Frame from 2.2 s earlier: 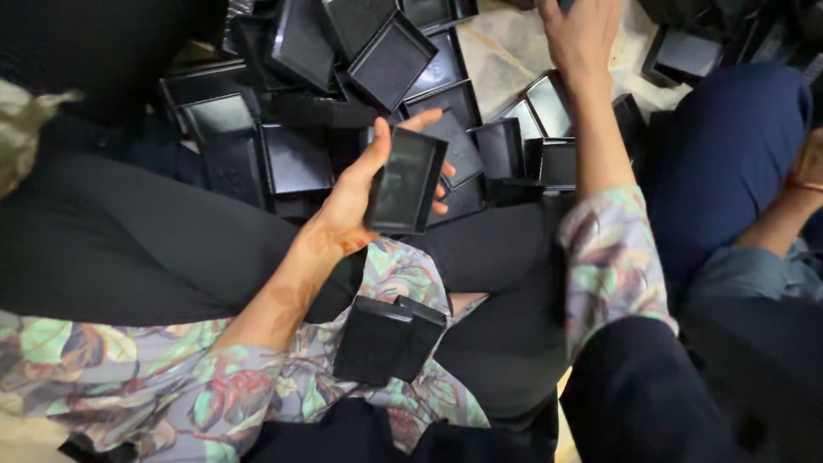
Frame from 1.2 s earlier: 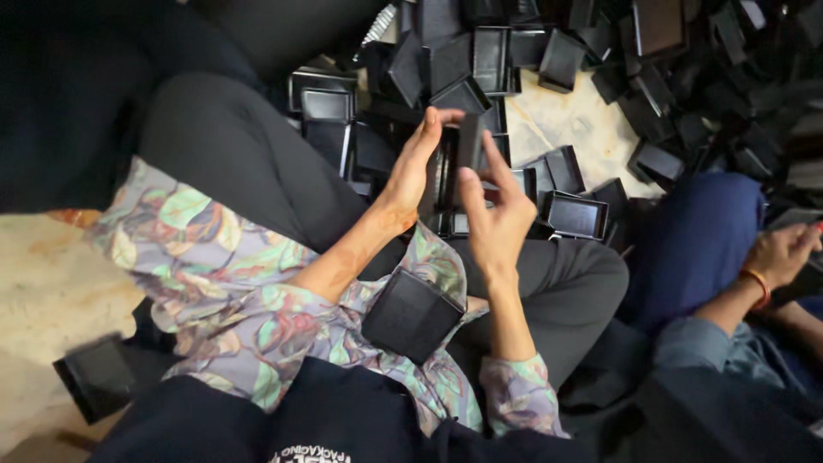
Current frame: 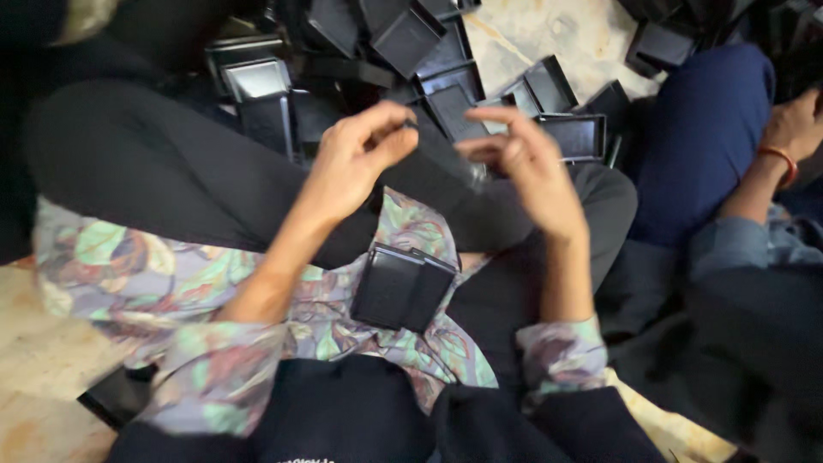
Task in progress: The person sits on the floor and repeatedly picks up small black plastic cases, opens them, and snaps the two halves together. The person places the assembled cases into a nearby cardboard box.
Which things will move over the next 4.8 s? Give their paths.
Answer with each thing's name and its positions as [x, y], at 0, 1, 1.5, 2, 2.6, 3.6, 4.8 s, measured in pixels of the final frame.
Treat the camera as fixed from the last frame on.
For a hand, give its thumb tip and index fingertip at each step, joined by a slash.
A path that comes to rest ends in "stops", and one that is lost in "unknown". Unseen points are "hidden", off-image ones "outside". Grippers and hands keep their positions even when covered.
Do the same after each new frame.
black plastic case half: [440, 154] [376, 304] [376, 304] [376, 304] [376, 304] [376, 304] [345, 332]
black plastic case half: hidden [411, 35] [431, 74] [428, 100] [430, 106] [446, 92] [284, 230]
black plastic case half: [550, 86] [511, 98] [529, 63] [459, 92] [441, 105] [454, 90] hidden
left hand: [412, 148]/[408, 138] [420, 54]/[421, 7] [392, 23]/[431, 23] [402, 37]/[439, 14] [405, 41]/[442, 52] [439, 59]/[423, 56] [299, 225]/[261, 185]
right hand: [496, 138]/[479, 115] [501, 125]/[528, 98] [523, 53]/[533, 56] [440, 88]/[470, 54] [441, 96]/[457, 62] [464, 110]/[483, 89] [371, 347]/[343, 277]

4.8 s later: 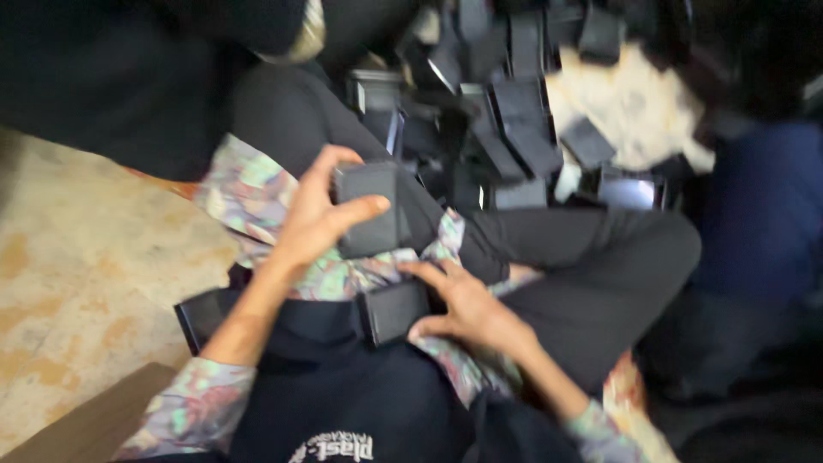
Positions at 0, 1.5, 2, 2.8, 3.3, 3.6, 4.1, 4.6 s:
black plastic case half: [370, 208] [429, 135] hidden hidden hidden hidden hidden hidden
black plastic case half: hidden hidden hidden [472, 109] [487, 111] [474, 114] [459, 110] [491, 87]
black plastic case half: [601, 33] [601, 33] [601, 33] [601, 33] [600, 36] [564, 65] [465, 113] [498, 96]
left hand: [384, 205]/[363, 170] [400, 104]/[419, 86] [421, 154]/[429, 122] [466, 92]/[476, 86] [458, 88]/[499, 103] [454, 95]/[481, 103] [436, 88]/[458, 92] [455, 88]/[469, 83]
right hand: [412, 342]/[402, 271] [406, 152]/[411, 62] [167, 349]/[109, 283] [480, 99]/[475, 67] [585, 69]/[597, 4] [544, 95]/[568, 49] [454, 119]/[473, 82] [491, 141]/[512, 109]

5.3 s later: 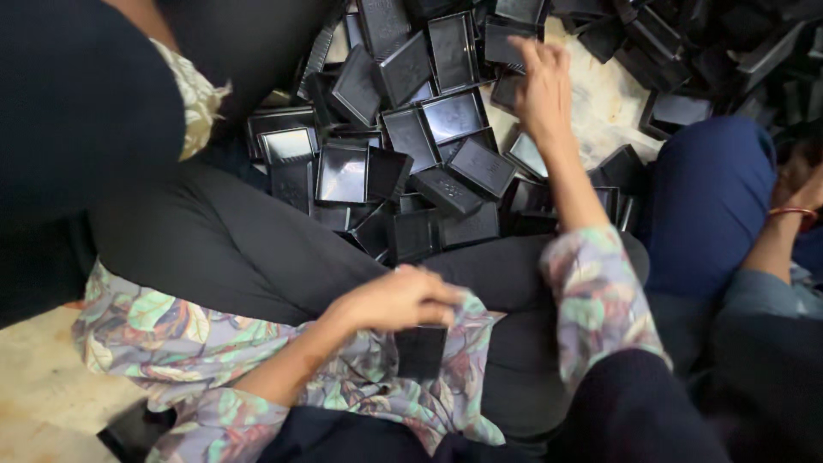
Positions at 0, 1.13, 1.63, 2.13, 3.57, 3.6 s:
black plastic case half: [419, 350] [425, 332] stops
black plastic case half: [508, 45] [398, 206] [404, 215] [397, 216] [406, 186] [424, 181]
black plastic case half: [509, 93] [525, 109] hidden hidden hidden hidden
black plastic case half: hidden hidden hidden [545, 62] [415, 184] [434, 178]
left hand: [448, 313]/[458, 290] [389, 175]/[412, 164] [400, 186]/[423, 177] [377, 174]/[409, 170] [369, 150]/[392, 138] [382, 157]/[402, 140]
right hand: [521, 82]/[511, 48] [518, 146]/[510, 99] unknown

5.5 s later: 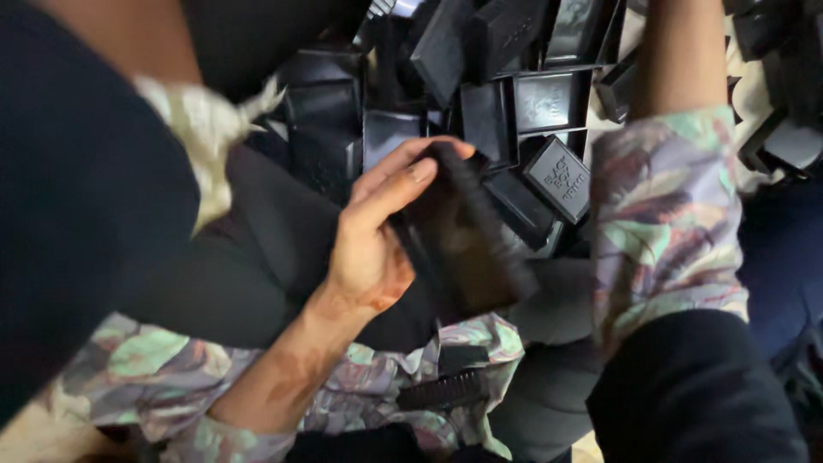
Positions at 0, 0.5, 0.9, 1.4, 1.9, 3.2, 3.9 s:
black plastic case half: [460, 238] [520, 269] [526, 259] [436, 243] [398, 211] [445, 291] [423, 240]
black plastic case half: hidden hidden hidden [492, 79] [468, 179] [477, 237] [444, 205]
left hand: [427, 174]/[460, 155] [457, 279]/[490, 119] [443, 308]/[494, 115] [362, 132]/[455, 94] [353, 108]/[427, 95] [432, 175]/[480, 163] [409, 147]/[448, 127]

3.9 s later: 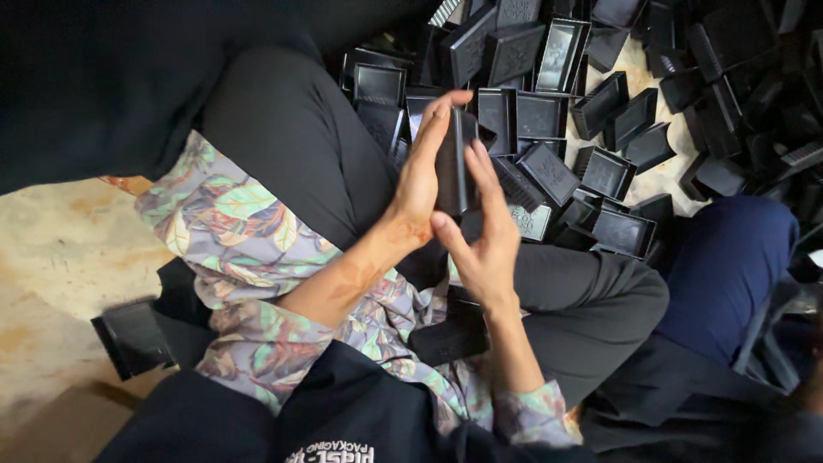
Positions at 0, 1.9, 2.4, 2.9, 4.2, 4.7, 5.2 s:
black plastic case half: [457, 162] [438, 322] stops
black plastic case half: hidden [567, 36] [533, 168] [507, 162] [456, 177] [463, 170] [457, 166]
black plastic case half: hidden hidden hidden [657, 16] [465, 171] [467, 169] [461, 166]
left hand: [446, 114]/[473, 106] [494, 158]/[496, 143] [509, 188]/[539, 145] [477, 216]/[524, 136] [442, 118]/[465, 134] [448, 122]/[472, 133] [431, 106]/[462, 121]
right hand: [452, 203]/[479, 156] [589, 54]/[592, 34] unknown

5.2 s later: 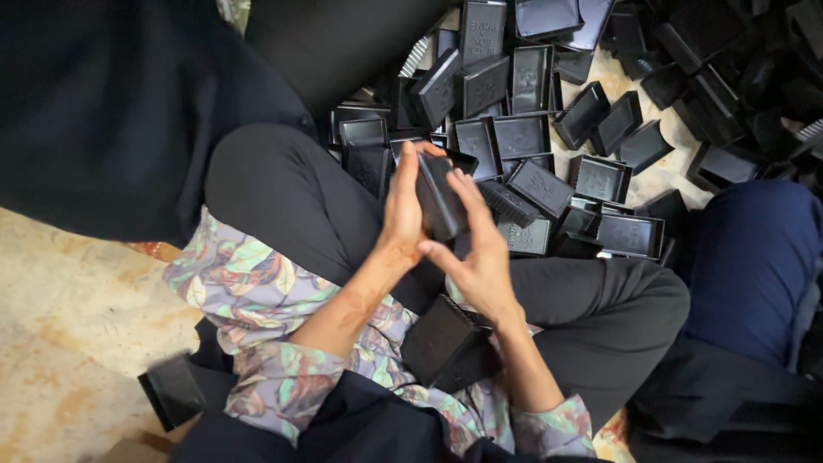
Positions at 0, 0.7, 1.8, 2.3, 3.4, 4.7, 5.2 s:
black plastic case half: [440, 197] [417, 347] [425, 317] stops
black plastic case half: hidden hidden [482, 132] [480, 148] [533, 128] [394, 362] [394, 362]
black plastic case half: hidden hidden [572, 77] [529, 158] [541, 128] hidden hidden
left hand: [412, 146]/[444, 155] [438, 341]/[454, 311] [471, 79]/[496, 86] [476, 86]/[501, 106] [499, 95]/[521, 90] [486, 101]/[489, 125] [498, 117]/[490, 107]
right hand: [433, 236]/[462, 178] [573, 163]/[566, 153] [560, 75]/[571, 69] [568, 147]/[564, 126] [530, 166]/[561, 131] unknown

